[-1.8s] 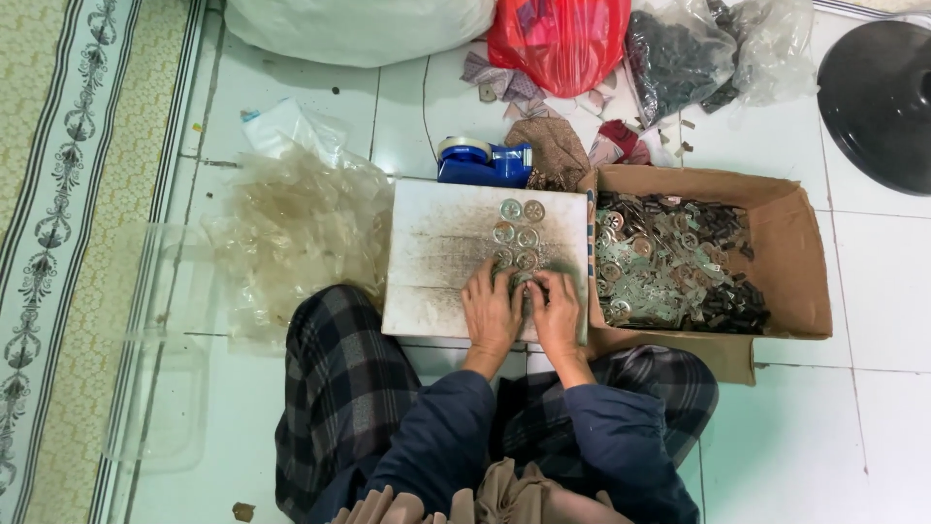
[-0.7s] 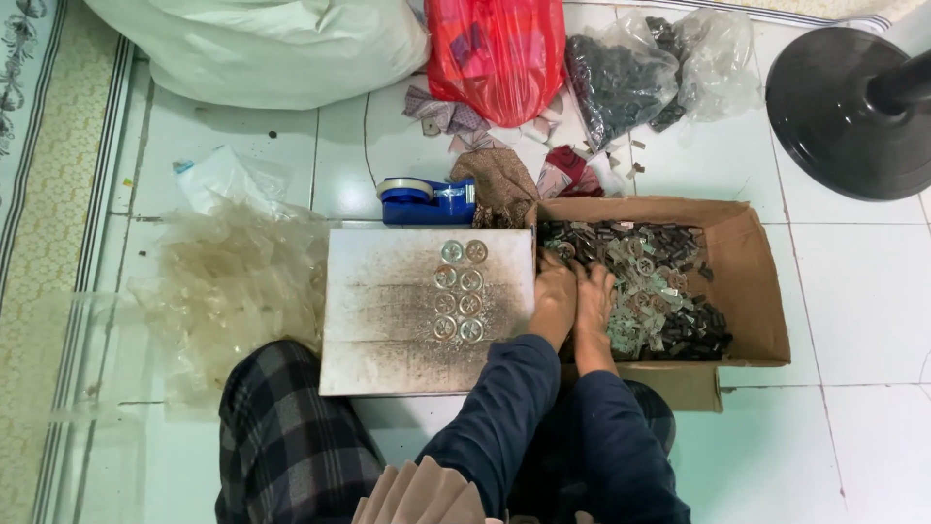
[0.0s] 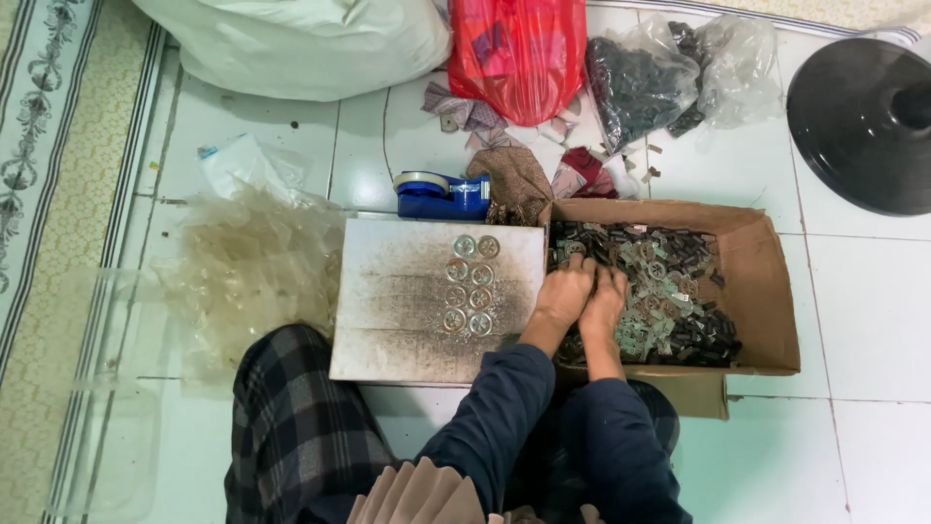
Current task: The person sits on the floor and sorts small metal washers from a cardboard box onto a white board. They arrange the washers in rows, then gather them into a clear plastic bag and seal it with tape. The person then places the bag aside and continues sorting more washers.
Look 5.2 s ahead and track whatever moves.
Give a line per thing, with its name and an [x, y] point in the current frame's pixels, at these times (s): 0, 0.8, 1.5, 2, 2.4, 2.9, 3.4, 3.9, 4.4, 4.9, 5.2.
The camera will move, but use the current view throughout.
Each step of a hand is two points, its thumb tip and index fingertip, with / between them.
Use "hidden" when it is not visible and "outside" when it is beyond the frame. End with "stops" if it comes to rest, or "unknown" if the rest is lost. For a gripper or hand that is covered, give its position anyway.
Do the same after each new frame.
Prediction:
round metal washer: hidden hidden hidden hidden hidden [600, 316] [510, 344] [478, 338] [474, 346] stops
left hand: [582, 275]/[587, 268] [449, 339]/[451, 329] [453, 334]/[444, 314] [580, 320]/[587, 326] [576, 326]/[576, 333] [592, 315]/[596, 311] [504, 347]/[499, 341] [470, 344]/[466, 333] [355, 313]/[356, 301] [281, 303]/[256, 285] [285, 292]/[287, 295]
right hand: [590, 278]/[596, 271] [457, 340]/[463, 335] [463, 337]/[471, 330] [606, 334]/[608, 325] [601, 339]/[601, 320] [602, 321]/[609, 317] [514, 349]/[522, 340] [482, 340]/[492, 334] [376, 322]/[373, 314] [297, 299]/[296, 290] [293, 298]/[294, 293]

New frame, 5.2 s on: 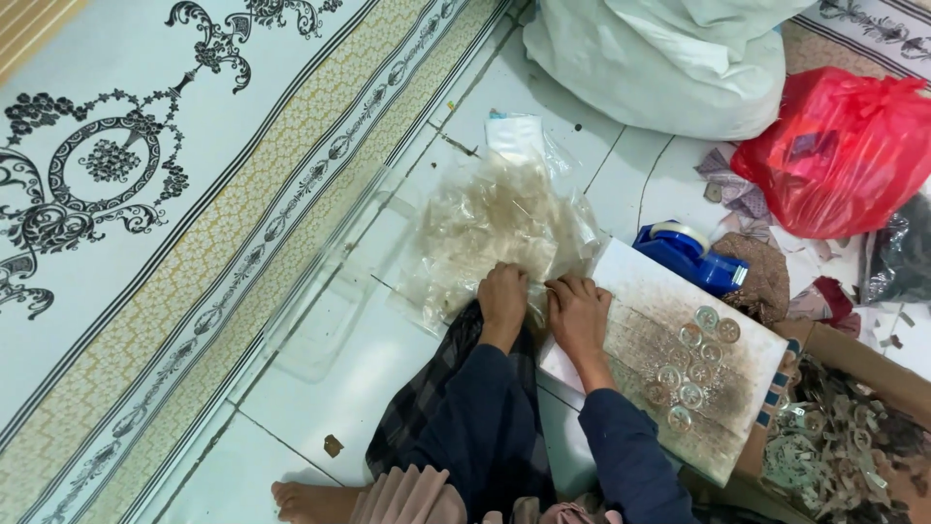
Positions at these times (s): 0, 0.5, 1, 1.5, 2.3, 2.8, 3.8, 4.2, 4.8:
round metal washer: [707, 317] [707, 317] [707, 317] [707, 317] [707, 317] [707, 317] [704, 325] [703, 336] [777, 393]
small clear plastic bag: hidden [563, 307] [608, 339] [706, 411] [762, 392] [809, 391] [797, 392] [843, 425] [798, 424]
left hand: [523, 276]/[522, 279] [552, 321]/[545, 319] [594, 312]/[602, 312] [674, 405]/[699, 390] [726, 390]/[750, 377] [771, 363]/[801, 348] [756, 377]/[788, 356] [799, 413]/[830, 396] [765, 391]/[792, 362]
right hand: [548, 291]/[546, 286] [591, 315]/[598, 293] [593, 366]/[605, 345] [742, 354]/[750, 337] [762, 342]/[772, 335] [870, 370]/[877, 361] [711, 333]/[722, 327] [702, 347]/[723, 336] [831, 408]/[854, 403]

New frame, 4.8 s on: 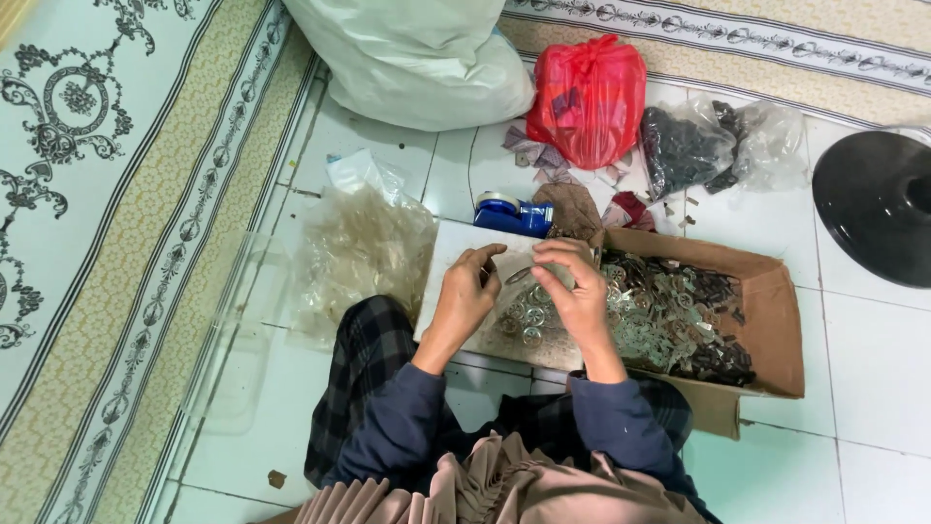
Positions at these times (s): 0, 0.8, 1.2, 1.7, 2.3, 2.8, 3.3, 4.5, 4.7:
round metal washer: hidden hidden [528, 286] [526, 287] [510, 262] hidden hidden hidden hidden
small clear plastic bag: [516, 285] [508, 277] [504, 280] [502, 276] [506, 282] [495, 271] [490, 278] [499, 269] [503, 272]
left hand: [490, 273]/[501, 248] [478, 269]/[491, 241] [480, 273]/[488, 249] [476, 280]/[499, 276] [483, 271]/[498, 248] [471, 268]/[482, 242] [470, 273]/[481, 247] [479, 267]/[488, 238] [481, 267]/[491, 240]
right hand: [531, 267]/[535, 258] [523, 282]/[528, 269] [520, 290]/[529, 276] [520, 291]/[528, 278] [520, 264]/[529, 249] [508, 327]/[513, 300] [504, 324]/[506, 309] [516, 303]/[516, 290] [514, 305]/[518, 284]

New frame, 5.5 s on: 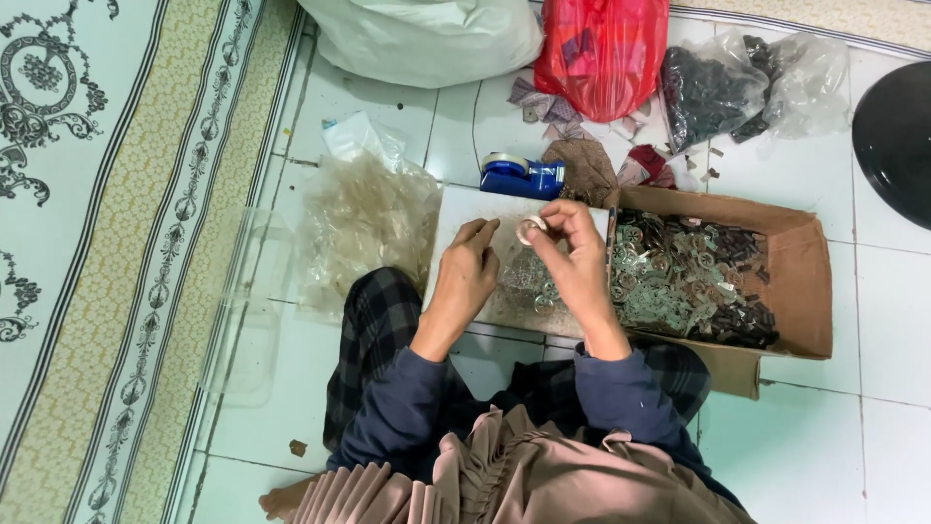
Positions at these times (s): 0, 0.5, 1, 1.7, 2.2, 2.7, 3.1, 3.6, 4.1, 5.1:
round metal washer: [544, 303] [544, 303] [544, 303] [544, 303] [548, 298] [552, 284] [555, 269] [562, 244] hidden hidden
small clear plastic bag: [512, 253] [515, 248] [517, 253] [519, 253] [512, 253] [510, 252] [510, 244] [531, 242] [518, 238] [533, 223]
left hand: [488, 249]/[497, 220] [490, 248]/[500, 213] [493, 255]/[503, 222] [490, 249]/[497, 217] [492, 251]/[499, 223] [494, 249]/[501, 220] [496, 241]/[500, 213] [508, 237]/[513, 207] [496, 234]/[497, 202] [475, 265]/[470, 241]
right hand: [527, 233]/[540, 216] [532, 299]/[543, 264] [547, 275]/[547, 263] [547, 234]/[547, 217] [547, 318]/[538, 293] [545, 319]/[536, 298] [555, 297]/[550, 289] [581, 244]/[560, 224] [541, 248]/[538, 223] [532, 230]/[545, 240]

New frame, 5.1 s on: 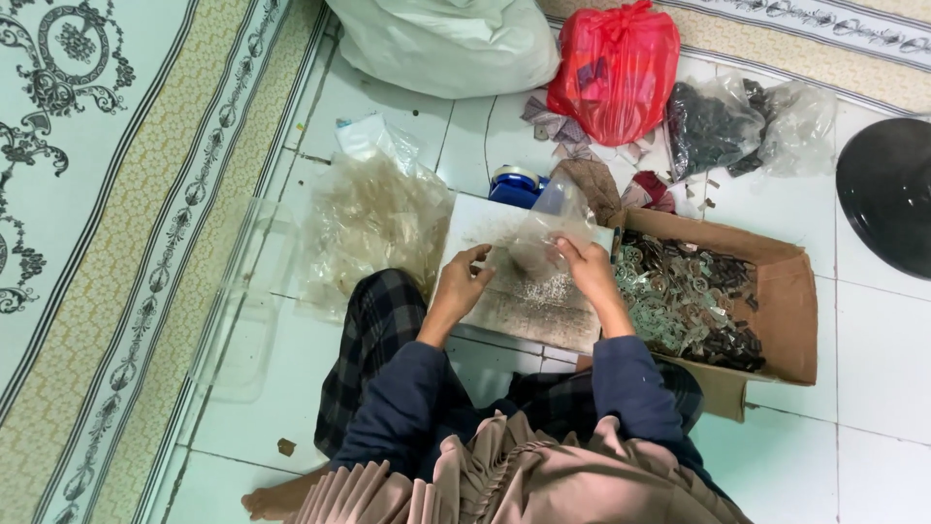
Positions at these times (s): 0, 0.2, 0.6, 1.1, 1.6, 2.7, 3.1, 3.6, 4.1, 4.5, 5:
small clear plastic bag: [550, 233] [557, 224] [559, 258] [575, 252] [562, 222] [524, 282] [523, 283] [523, 276] stops
left hand: [491, 270]/[487, 246] [523, 302]/[510, 239] [561, 336]/[571, 313] [570, 314]/[571, 294] [553, 265]/[549, 253] [504, 304]/[523, 294] [503, 307]/[501, 277] [520, 318]/[528, 292] [515, 308]/[518, 299] [511, 281]/[505, 281] [506, 271]/[510, 264]
right hand: [549, 239]/[558, 251] [559, 243]/[553, 241] [565, 235]/[556, 235] [589, 227]/[573, 228] [574, 224]/[566, 215] [542, 322]/[534, 315] [531, 298]/[535, 299] [534, 286]/[548, 282] [521, 321]/[529, 297] [537, 287]/[540, 283] [542, 282]/[540, 278]

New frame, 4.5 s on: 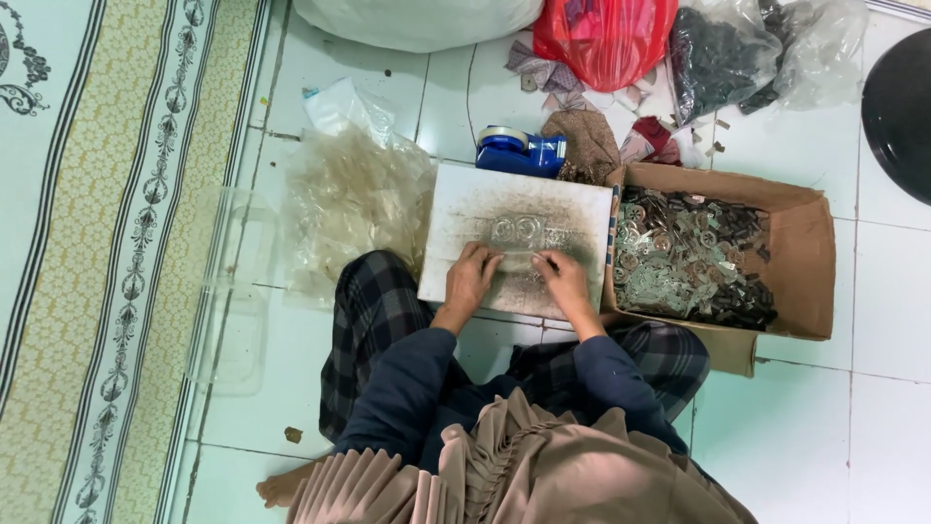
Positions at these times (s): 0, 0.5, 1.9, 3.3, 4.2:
left hand: [502, 258]/[496, 258] [496, 248]/[500, 239] [495, 254]/[500, 251] [496, 242]/[509, 243] [499, 234]/[499, 243]
right hand: [530, 262]/[533, 257] [536, 255]/[533, 251] [537, 264]/[538, 254] [555, 219]/[558, 218] [549, 145]/[553, 146]

